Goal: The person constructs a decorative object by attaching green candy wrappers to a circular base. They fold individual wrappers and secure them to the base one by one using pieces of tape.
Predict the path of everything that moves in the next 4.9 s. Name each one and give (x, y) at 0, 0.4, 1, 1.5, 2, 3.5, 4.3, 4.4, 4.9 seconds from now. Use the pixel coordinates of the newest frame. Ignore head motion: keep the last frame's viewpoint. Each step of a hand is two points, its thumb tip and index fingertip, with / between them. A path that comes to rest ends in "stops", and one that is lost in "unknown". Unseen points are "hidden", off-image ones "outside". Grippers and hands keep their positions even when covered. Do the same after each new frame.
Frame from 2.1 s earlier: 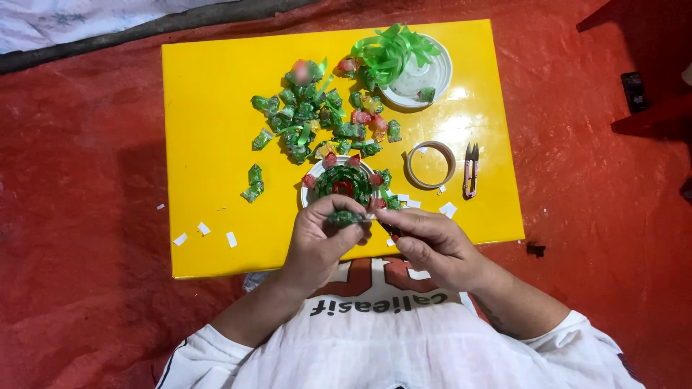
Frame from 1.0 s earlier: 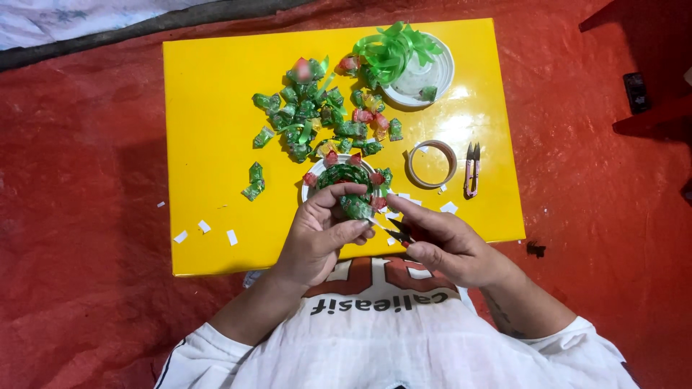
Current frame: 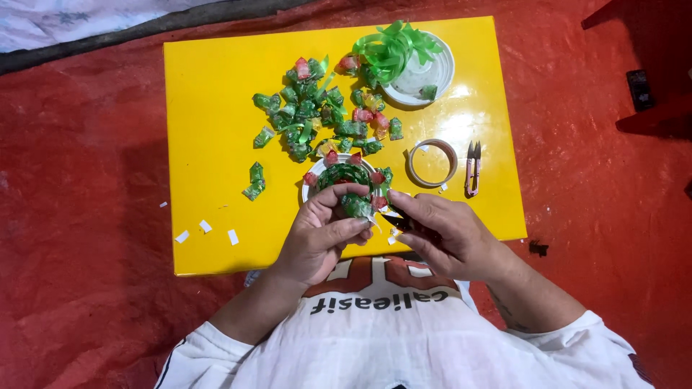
red-handled thread snips: (409, 226) (406, 229) (404, 228) (403, 227) (401, 229) (455, 198) (504, 187) stops
left hand: (360, 223)/(366, 191) (367, 223)/(368, 190) (365, 222)/(371, 196) (369, 222)/(372, 195) (374, 228)/(377, 201) (368, 232)/(368, 208) (360, 224)/(361, 204) stops
right hand: (404, 234)/(387, 191) (402, 237)/(382, 194) (403, 236)/(381, 194) (402, 235)/(379, 197) (402, 236)/(376, 205) (453, 180)/(432, 142) (504, 162)/(495, 149) (502, 162)/(494, 147) (505, 163)/(505, 137)

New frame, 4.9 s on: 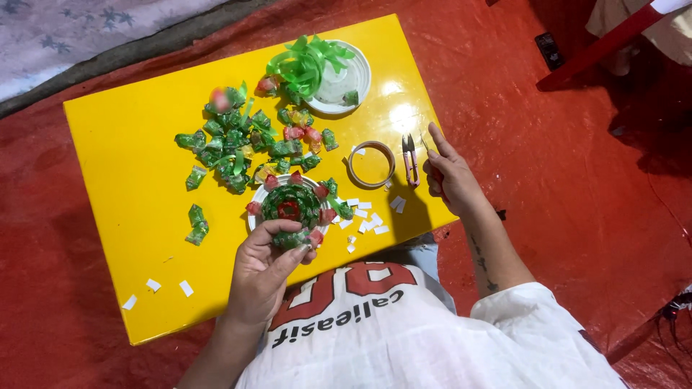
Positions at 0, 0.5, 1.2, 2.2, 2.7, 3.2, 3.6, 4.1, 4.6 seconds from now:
green wrapped candy: (291, 239) (292, 238) (312, 214) hidden hidden hidden hidden hidden (366, 221)
red-handled thread snips: (436, 171) (434, 173) (436, 167) (390, 218) (385, 212) (383, 206) (397, 195) (389, 185) (385, 196)
roll of tape: (371, 164) (371, 164) (371, 164) (371, 164) (371, 164) (371, 164) (373, 164) (385, 165) (386, 176)
left hand: (302, 249)/(299, 229) (305, 249)/(302, 228) (329, 219)/(324, 208) (361, 229)/(364, 216) (357, 232)/(357, 212) (357, 223)/(355, 199) (363, 223)/(361, 201) (372, 225)/(365, 207) (375, 220)/(371, 196)
right hand: (433, 153)/(429, 127) (432, 153)/(420, 134) (429, 168)/(430, 137) (387, 227)/(384, 207) (385, 221)/(378, 201) (385, 215)/(378, 197) (392, 203)/(386, 183) (390, 192)/(382, 172) (384, 204)/(378, 186)

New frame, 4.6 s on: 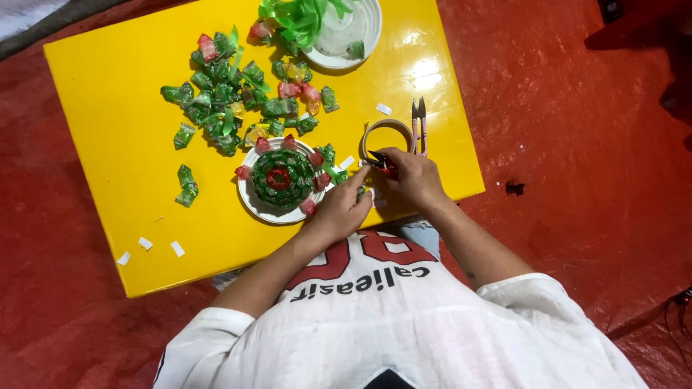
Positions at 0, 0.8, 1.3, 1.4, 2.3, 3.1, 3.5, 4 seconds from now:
green wrapped candy: (360, 192) (307, 191) (281, 207) (281, 208) (293, 201) (294, 202) (293, 206) (293, 210)
red-handled thread snips: (385, 165) (368, 201) (320, 227) (318, 230) (316, 224) (308, 227) (311, 230) (314, 233)
left hand: (369, 193)/(369, 165) (292, 200)/(299, 170) (271, 204)/(281, 169) (270, 204)/(278, 172) (299, 225)/(287, 205) (290, 220)/(293, 210) (288, 228)/(296, 220) (291, 222)/(297, 211)
right hand: (383, 174)/(378, 154) (353, 205)/(334, 163) (325, 235)/(293, 204) (325, 238)/(292, 204) (329, 230)/(295, 206) (321, 236)/(280, 208) (324, 234)/(281, 221) (326, 239)/(285, 213)

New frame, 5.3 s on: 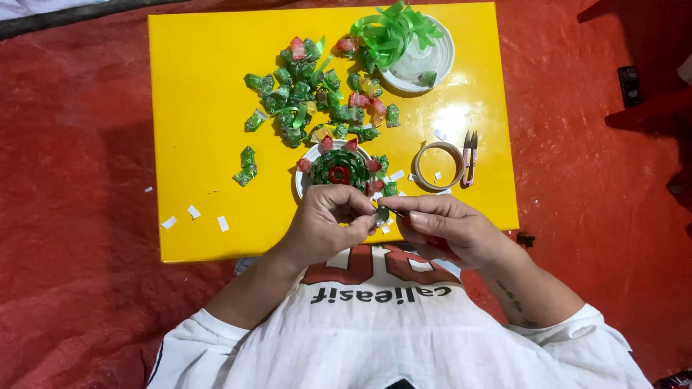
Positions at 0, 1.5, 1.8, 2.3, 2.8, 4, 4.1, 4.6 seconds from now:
green wrapped candy: (382, 214) (362, 184) (364, 183) (370, 164) (367, 159) (361, 164) (362, 166) (352, 167)
red-handled thread snips: (409, 218) (440, 206) (433, 198) (423, 184) (418, 184) (414, 192) (405, 200) (382, 195)
left hand: (372, 220)/(377, 215) (350, 197)/(352, 191) (352, 196)/(352, 189) (364, 182)/(364, 176) (364, 179)/(366, 172) (354, 186)/(356, 183) (355, 187)/(357, 183) (356, 195)/(355, 191)
right hand: (418, 219)/(385, 203) (439, 195)/(414, 161) (432, 195)/(417, 161) (424, 190)/(415, 148) (421, 198)/(406, 158) (406, 199)/(398, 154) (392, 209)/(384, 163) (378, 207)/(361, 163)

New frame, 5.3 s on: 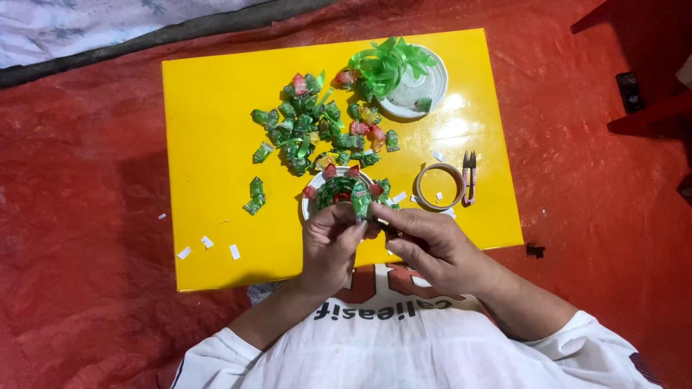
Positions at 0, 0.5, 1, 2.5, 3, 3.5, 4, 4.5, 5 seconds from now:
green wrapped candy: (360, 201) (354, 206) (356, 208) (373, 215) (364, 215) (357, 213) (320, 168) (334, 181) (332, 198)
red-handled thread snips: (395, 231) (388, 234) (386, 222) (433, 238) (424, 226) (416, 216) (398, 214) (377, 213) (377, 219)
left hand: (364, 226)/(366, 220) (360, 229)/(364, 222) (358, 228)/(359, 223) (377, 230)/(377, 198) (365, 236)/(365, 231) (360, 231)/(357, 223) (327, 188)/(324, 191) (337, 202)/(338, 198) (337, 222)/(338, 215)
right hand: (392, 241)/(368, 204) (384, 241)/(360, 208) (398, 233)/(371, 209) (435, 218)/(378, 199) (429, 219)/(391, 192) (409, 222)/(384, 195) (404, 222)/(388, 187) (380, 226)/(366, 187) (373, 230)/(349, 199)

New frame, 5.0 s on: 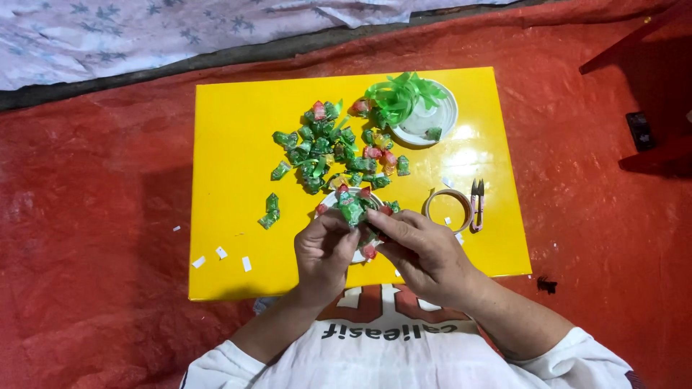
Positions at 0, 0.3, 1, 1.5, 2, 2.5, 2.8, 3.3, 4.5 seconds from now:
green wrapped candy: (353, 213) (350, 217) (358, 220) (364, 212) (359, 211) (365, 212) (366, 214) (365, 219) (364, 224)
left hand: (357, 236)/(358, 229) (359, 239)/(360, 232) (366, 238)/(368, 227) (368, 241)/(369, 230) (361, 231)/(368, 225) (368, 240)/(373, 232) (367, 243)/(369, 237) (369, 245)/(370, 244) (363, 246)/(362, 247)
right hand: (390, 245)/(370, 213) (385, 246)/(365, 214) (403, 252)/(376, 223) (395, 257)/(378, 219) (393, 258)/(381, 213) (392, 256)/(379, 214) (394, 253)/(377, 221) (397, 252)/(374, 217) (401, 259)/(378, 228)

